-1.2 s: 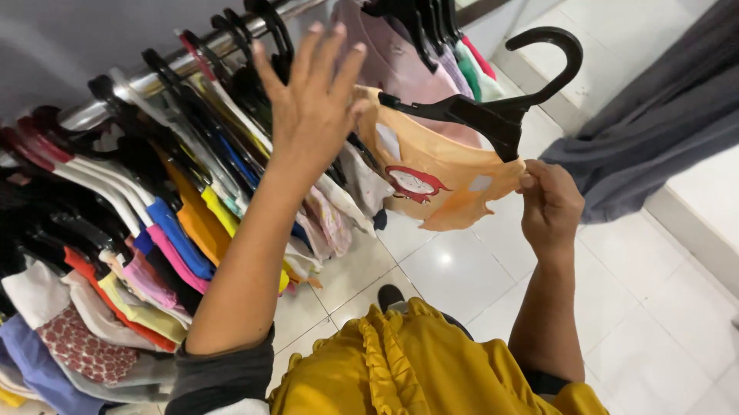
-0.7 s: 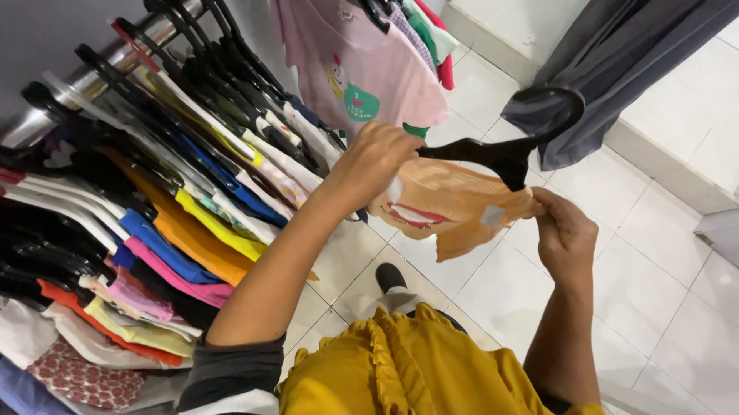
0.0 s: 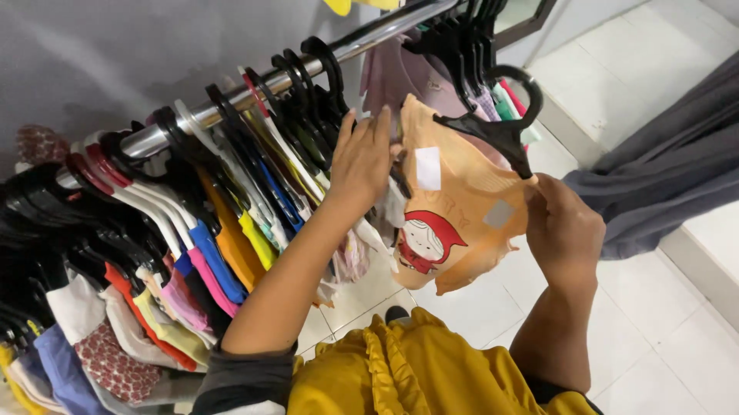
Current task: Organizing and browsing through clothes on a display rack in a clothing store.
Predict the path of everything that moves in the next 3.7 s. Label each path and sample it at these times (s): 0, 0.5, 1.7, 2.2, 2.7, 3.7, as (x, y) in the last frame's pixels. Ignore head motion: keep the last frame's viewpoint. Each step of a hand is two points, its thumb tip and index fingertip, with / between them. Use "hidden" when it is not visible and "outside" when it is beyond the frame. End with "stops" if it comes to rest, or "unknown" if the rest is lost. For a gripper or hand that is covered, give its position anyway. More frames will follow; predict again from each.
orange cartoon shirt on black hanger: (462, 198) (378, 139) stops
purple striped shirt on hanger: (486, 105) (486, 105) (412, 104) (431, 118) stops
green shirt on hanger: (503, 107) (503, 107) (503, 107) (440, 101) (413, 88) (423, 158)
pale mint shirt on hanger: (523, 124) (523, 124) (523, 124) (523, 124) (523, 124) (419, 119)
left hand: (399, 145)/(388, 105) (369, 100)/(367, 83) (376, 34)/outside (370, 35)/outside (377, 37)/outside (376, 41)/outside
right hand: (531, 191)/(534, 179) (386, 143)/(384, 135) (438, 139)/(440, 125) (483, 111)/(493, 94) (443, 133)/(451, 116) (440, 142)/(437, 124)

